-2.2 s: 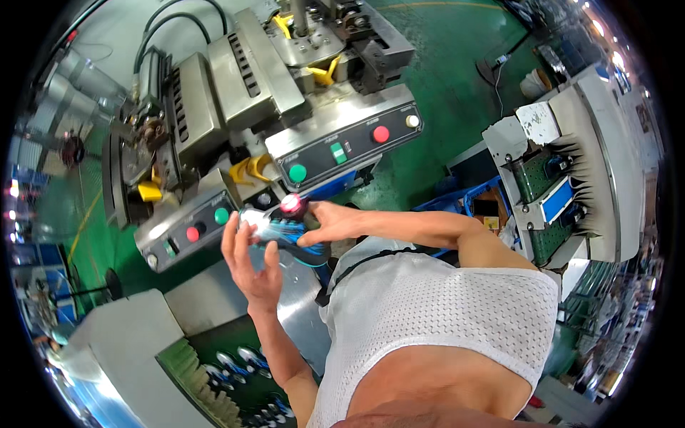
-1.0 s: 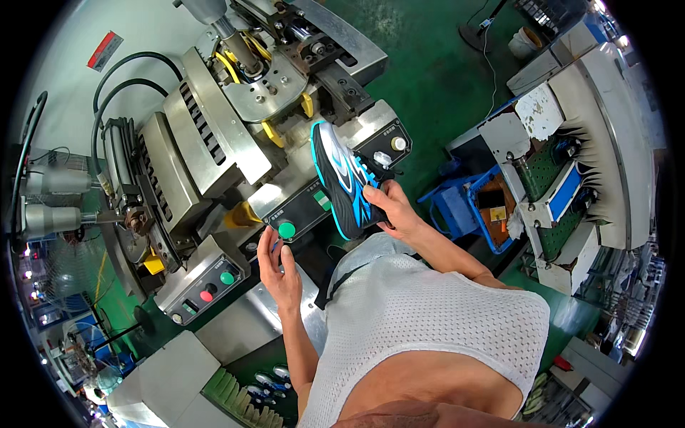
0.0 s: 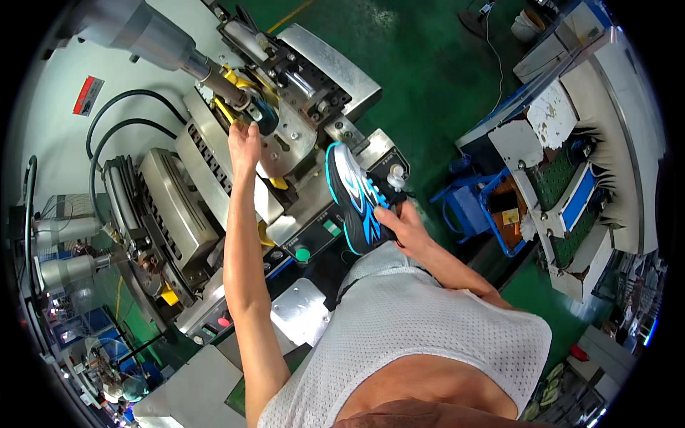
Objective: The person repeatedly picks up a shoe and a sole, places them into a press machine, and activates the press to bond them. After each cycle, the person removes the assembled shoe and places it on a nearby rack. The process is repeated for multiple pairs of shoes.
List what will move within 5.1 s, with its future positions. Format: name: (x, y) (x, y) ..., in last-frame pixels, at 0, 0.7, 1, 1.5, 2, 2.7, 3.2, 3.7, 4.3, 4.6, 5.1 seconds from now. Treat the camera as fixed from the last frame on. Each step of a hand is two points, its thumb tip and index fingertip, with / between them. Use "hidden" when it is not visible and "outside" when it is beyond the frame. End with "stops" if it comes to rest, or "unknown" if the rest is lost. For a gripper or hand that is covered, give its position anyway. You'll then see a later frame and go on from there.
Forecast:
blue, black and silver sneaker: (359, 199) (304, 143) (253, 100) (232, 117) (234, 104) (238, 85) stops
blue, black and silver sneaker: (260, 111) (234, 130) (280, 276) (307, 321) stops
blue, black and silver sneaker: hidden hidden hidden (333, 385) (320, 381) (288, 384) (257, 330) (231, 278) (195, 284) (156, 252) (167, 219)
blue, black and silver sneaker: hidden hidden hidden hidden hidden hidden (146, 249) (146, 249) (149, 266) (222, 344) (314, 341)
left hand: (256, 122)/(244, 119) (250, 137)/(229, 138) (296, 305)/(269, 293) (324, 310)/(310, 319) (330, 371)/(319, 378) (296, 388)/(287, 385) (229, 340)/(211, 332) (165, 247)/(153, 247) (153, 269)/(143, 272) (236, 347)/(226, 350) (327, 337)/(320, 346)
right hand: (378, 210)/(367, 196) (327, 147)/(325, 133) (254, 106)/(266, 93) (242, 117)/(243, 98) (327, 262)/(295, 252) (294, 348)/(293, 333) (269, 307)/(267, 306) (263, 285)/(243, 268) (212, 283)/(214, 268) (154, 241)/(158, 230) (163, 223)/(168, 208)

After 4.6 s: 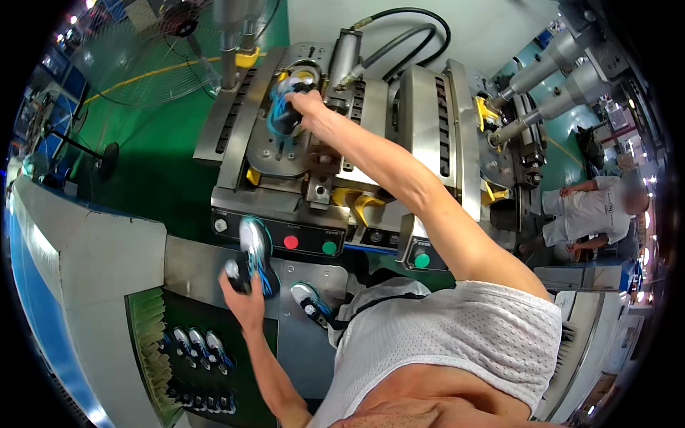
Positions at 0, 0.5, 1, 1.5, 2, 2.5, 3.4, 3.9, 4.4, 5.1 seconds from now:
blue, black and silver sneaker: (311, 304) (311, 304) (311, 304) (315, 303) (477, 349) (521, 382) hidden hidden (557, 336) (557, 336)
blue, black and silver sneaker: (287, 107) (304, 100) hidden hidden hidden hidden hidden hidden hidden hidden
blue, black and silver sneaker: (255, 258) (287, 324) (291, 319) (289, 322) (468, 337) (544, 338) hidden hidden hidden hidden
blue, black and silver sneaker: (228, 403) (228, 403) (228, 403) (228, 403) hidden hidden (232, 403) (241, 400) (376, 333) (509, 275)
left hand: (255, 273)/(232, 263) (302, 331)/(284, 332) (308, 326)/(289, 327) (290, 328)/(280, 325) (453, 347)/(453, 329) (539, 343)/(547, 332) (240, 401)/(233, 410) (242, 400)/(238, 400) (362, 335)/(365, 320) (444, 270)/(446, 254)
right hand: (290, 97)/(299, 97) (289, 97)/(303, 94) (336, 260)/(322, 235) (317, 312)/(323, 294) (475, 362)/(479, 354) (524, 376)/(522, 386) (439, 315)/(443, 305) (331, 351)/(327, 336) (370, 340)/(367, 317) (506, 289)/(491, 274)

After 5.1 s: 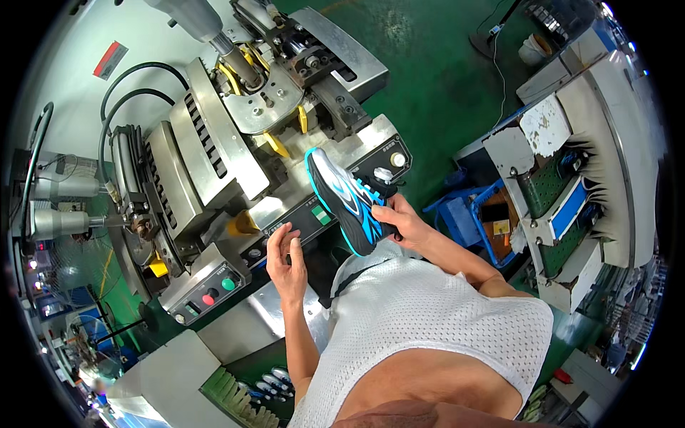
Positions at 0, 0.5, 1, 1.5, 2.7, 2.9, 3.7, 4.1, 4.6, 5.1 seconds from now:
blue, black and silver sneaker: (248, 75) (248, 75) (248, 75) (270, 93) (292, 317) (292, 318) (299, 318) stops
blue, black and silver sneaker: hidden hidden hidden hidden hidden hidden hidden (130, 223) (130, 223) (149, 209)
blue, black and silver sneaker: (345, 201) (332, 203) (356, 171) (387, 156) (249, 109) (248, 104) (244, 85) (242, 75) stops
blue, black and silver sneaker: (286, 378) (286, 378) (286, 378) (286, 378) (286, 378) (286, 378) (269, 373) (253, 327) (232, 253) (214, 251)
left hand: (294, 241)/(285, 226) (273, 221)/(260, 203) (264, 106)/(252, 105) (263, 100)/(245, 102) (311, 310)/(299, 320) (310, 317)/(295, 322) (284, 379)/(270, 373) (241, 328)/(223, 315) (184, 295)/(173, 285) (162, 221)/(150, 217)
right hand: (373, 209)/(357, 198) (362, 211)/(350, 195) (377, 193)/(368, 178) (399, 201)/(395, 183) (249, 132)/(247, 106) (305, 227)/(278, 207) (281, 340)/(290, 332) (257, 311)/(257, 309) (253, 242)/(241, 242) (238, 256)/(233, 243)

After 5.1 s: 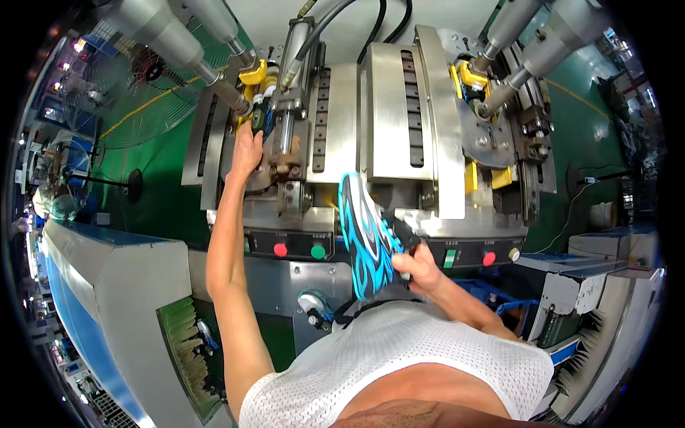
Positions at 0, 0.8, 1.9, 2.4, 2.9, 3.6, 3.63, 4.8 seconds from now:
blue, black and silver sneaker: (316, 309) (316, 309) (316, 309) (313, 310) (413, 326) (551, 371) (552, 369) hidden
blue, black and silver sneaker: (260, 109) (227, 150) (293, 337) (291, 340) (386, 315) (575, 330) (574, 327) hidden
blue, black and silver sneaker: (367, 235) (292, 187) (237, 152) hidden hidden hidden hidden hidden
left hand: (262, 132)/(249, 117) (226, 160)/(207, 154) (315, 333)/(301, 340) (305, 337)/(294, 336) (366, 326)/(356, 310) (567, 335)/(574, 321) (568, 335)/(575, 320) (270, 398)/(270, 399)
right hand: (393, 259)/(379, 235) (309, 197)/(309, 183) (275, 233)/(268, 198) (323, 319)/(319, 296) (395, 331)/(408, 310) (550, 365)/(553, 375) (552, 364)/(555, 374) (432, 303)/(435, 291)

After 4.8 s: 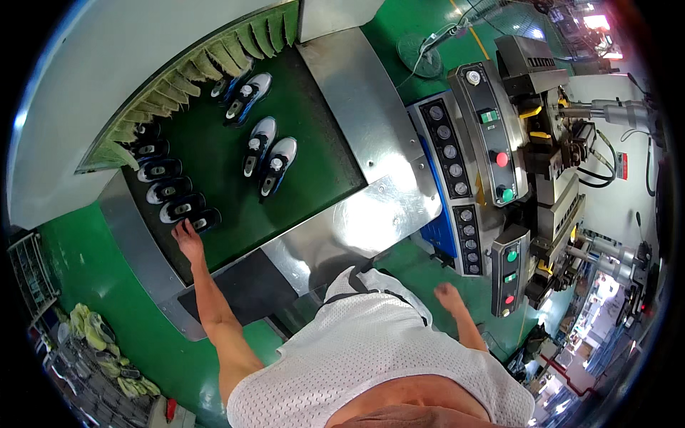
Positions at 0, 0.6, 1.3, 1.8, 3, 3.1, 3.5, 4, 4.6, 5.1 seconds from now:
blue, black and silver sneaker: (559, 243) (559, 243) (559, 243) (559, 243) (523, 255) (491, 252) (388, 199) (395, 207) stops
blue, black and silver sneaker: (200, 223) (486, 255) (536, 326) (540, 318) (543, 233) (540, 221) (550, 227) hidden hidden (571, 241)
blue, black and silver sneaker: (277, 166) (277, 166) (277, 166) (277, 166) (277, 166) (277, 166) (277, 166) (277, 166) (368, 195) (522, 231)
left hand: (188, 220)/(182, 221) (447, 245)/(452, 235) (555, 265)/(564, 255) (550, 248)/(554, 231) (510, 249)/(522, 232) (476, 254)/(483, 230) (381, 214)/(371, 194) (337, 182)/(322, 168) (363, 211)/(358, 186) (523, 205)/(530, 181)
right hand: (433, 291)/(438, 286) (423, 252)/(442, 227) (514, 326)/(512, 314) (519, 318)/(515, 306) (545, 228)/(543, 233) (535, 217)/(538, 224) (537, 220)/(539, 223) (471, 252)/(493, 237) (447, 237)/(443, 224) (535, 254)/(519, 233)

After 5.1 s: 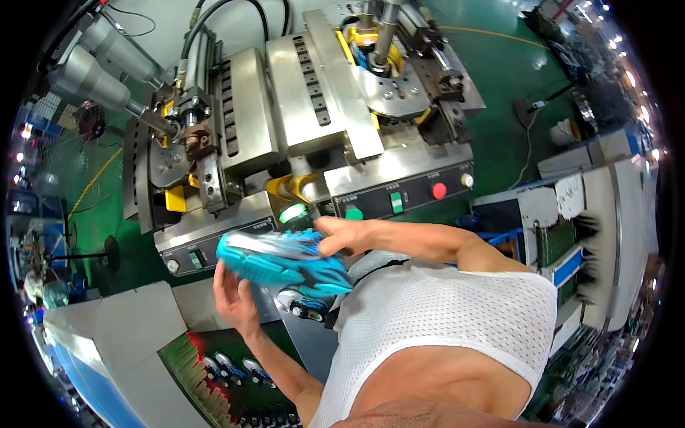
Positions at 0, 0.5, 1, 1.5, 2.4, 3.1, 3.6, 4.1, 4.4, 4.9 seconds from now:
blue, black and silver sneaker: (303, 305) (303, 305) (303, 305) (303, 305) (303, 305) (303, 305) (303, 305) (325, 298) (445, 278) (566, 291)
blue, black and silver sneaker: (169, 120) (169, 120) (169, 120) (184, 122) (177, 283) (285, 336) (281, 343) (293, 324) (470, 302) (572, 240)
blue, black and silver sneaker: (285, 263) (313, 205) (300, 207) (307, 195) (196, 130) (184, 149) (178, 160) hidden hidden hidden
left hand: (247, 279)/(223, 259) (202, 235)/(189, 217) (188, 178)/(178, 166) (200, 137)/(183, 132) (223, 297)/(207, 296) (311, 329)/(297, 337) (310, 328)/(295, 331) (307, 317)/(296, 313) (413, 288)/(404, 271) (562, 245)/(565, 228)
right hand: (316, 250)/(298, 247) (348, 207)/(314, 197) (332, 210)/(312, 202) (335, 212)/(321, 198) (194, 125)/(208, 115) (184, 157)/(186, 136) (309, 295)/(293, 269) (331, 308)/(330, 292) (444, 295)/(452, 278) (560, 292)/(564, 302)

